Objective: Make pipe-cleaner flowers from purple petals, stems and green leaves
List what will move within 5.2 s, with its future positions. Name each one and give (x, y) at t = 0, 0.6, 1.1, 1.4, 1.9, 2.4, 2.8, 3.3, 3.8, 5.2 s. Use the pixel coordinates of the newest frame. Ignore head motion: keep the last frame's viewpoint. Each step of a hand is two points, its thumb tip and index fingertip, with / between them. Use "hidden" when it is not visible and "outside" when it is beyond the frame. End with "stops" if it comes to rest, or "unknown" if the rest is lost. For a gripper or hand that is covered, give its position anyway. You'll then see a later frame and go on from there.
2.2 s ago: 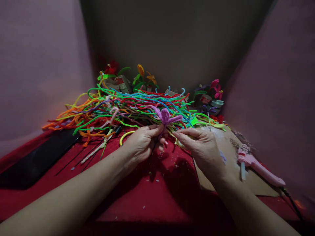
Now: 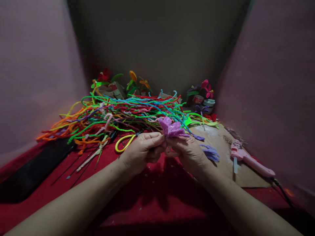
small round thread spool: (170, 151) (173, 152) (174, 151) (175, 151) (173, 150) (174, 152) (173, 153) (171, 149) (173, 146) (174, 145)
left hand: (165, 135)/(160, 149) (169, 138)/(164, 145) (167, 144)/(169, 139) (166, 143)/(169, 142) (167, 137)/(168, 139) (168, 137)/(163, 143) (161, 143)/(162, 145) (164, 139)/(164, 146) stops
right hand: (167, 140)/(169, 145) (170, 139)/(169, 143) (169, 136)/(169, 140) (170, 137)/(169, 138) (170, 138)/(171, 141) (168, 139)/(167, 139) (168, 140)/(168, 139) (169, 138)/(168, 140) (170, 137)/(168, 141) (173, 139)/(171, 145)

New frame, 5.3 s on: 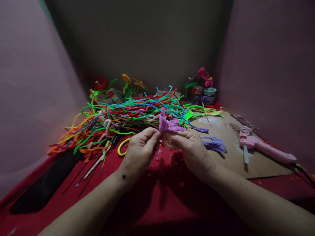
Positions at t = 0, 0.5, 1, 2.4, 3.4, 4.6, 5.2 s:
right hand: (167, 136)/(165, 141) (169, 133)/(164, 136) (169, 137)/(169, 137) (169, 133)/(164, 133) (168, 134)/(167, 140) (168, 133)/(165, 135) (168, 137)/(166, 138)

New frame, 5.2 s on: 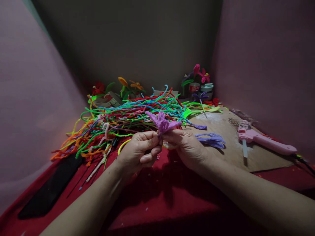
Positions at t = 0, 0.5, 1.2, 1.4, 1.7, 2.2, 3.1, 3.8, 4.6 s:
purple pipe-cleaner flower with wire stem: (162, 125) (165, 125) (164, 124) (164, 124) (163, 123) (166, 127) (167, 123) (170, 122) (167, 127)
left hand: (161, 137)/(157, 145) (160, 139)/(162, 143) (159, 137)/(160, 145) (161, 136)/(159, 144) (161, 135)/(159, 146) (165, 140)/(165, 142) (152, 128)/(157, 128) (160, 146)/(173, 139) (165, 107)/(166, 100)
right hand: (164, 137)/(162, 138) (164, 134)/(160, 130) (163, 135)/(164, 136) (163, 133)/(159, 130) (163, 133)/(157, 131) (166, 133)/(159, 135) (168, 132)/(161, 133) (171, 128)/(163, 127) (169, 133)/(164, 135)

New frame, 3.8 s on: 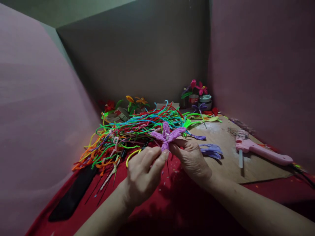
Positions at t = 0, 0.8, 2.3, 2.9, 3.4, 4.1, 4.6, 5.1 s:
purple pipe-cleaner flower with wire stem: (166, 138) (164, 142) (162, 149) (165, 146) (164, 147) (159, 162) (156, 170) (167, 151)
left hand: (159, 159)/(168, 153) (159, 130)/(161, 123) (159, 157)/(156, 167) (159, 158)/(153, 145) (163, 160)/(155, 147) (159, 145)/(160, 143) (158, 148)/(164, 143) (170, 163)/(178, 159)
right hand: (167, 144)/(161, 142) (166, 148)/(162, 149) (164, 155)/(163, 156) (166, 153)/(166, 153) (166, 153)/(167, 154) (163, 167)/(158, 169) (160, 177)/(156, 180) (163, 164)/(159, 167)

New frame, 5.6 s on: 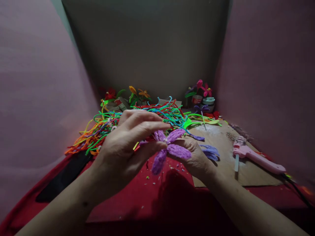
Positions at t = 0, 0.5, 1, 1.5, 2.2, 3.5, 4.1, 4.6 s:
purple pipe-cleaner flower with wire stem: (166, 144) (172, 131) (170, 127) (171, 126) (164, 124) (163, 133) (165, 131) (165, 131)
left hand: (161, 142)/(169, 130) (175, 146)/(172, 139) (167, 135)/(170, 135) (169, 131)/(168, 136) (161, 130)/(159, 136) (157, 132)/(162, 136) (153, 131)/(154, 129) (149, 129)/(151, 132)
right hand: (167, 151)/(165, 153) (173, 134)/(175, 142) (168, 133)/(166, 136) (169, 132)/(163, 132) (161, 131)/(159, 132) (165, 141)/(165, 143) (167, 138)/(165, 139) (166, 138)/(164, 139)

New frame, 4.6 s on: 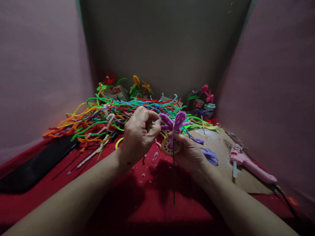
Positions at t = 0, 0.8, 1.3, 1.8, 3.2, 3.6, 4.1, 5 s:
purple pipe-cleaner flower with wire stem: (174, 126) (185, 117) (180, 122) (179, 119) (176, 122) (178, 123) (178, 123) (182, 124)
small round thread spool: (170, 146) (182, 137) hidden hidden hidden hidden hidden hidden
left hand: (157, 121)/(159, 124) (170, 128)/(167, 125) (173, 134)/(173, 139) (176, 131)/(172, 137) (172, 132)/(173, 133) (175, 131)/(172, 139) (174, 130)/(172, 136) (175, 133)/(175, 139)
right hand: (173, 134)/(170, 135) (182, 125)/(184, 133) (176, 129)/(175, 129) (179, 128)/(174, 132) (176, 129)/(172, 125) (176, 129)/(171, 126) (174, 130)/(170, 135) (177, 129)/(176, 129)

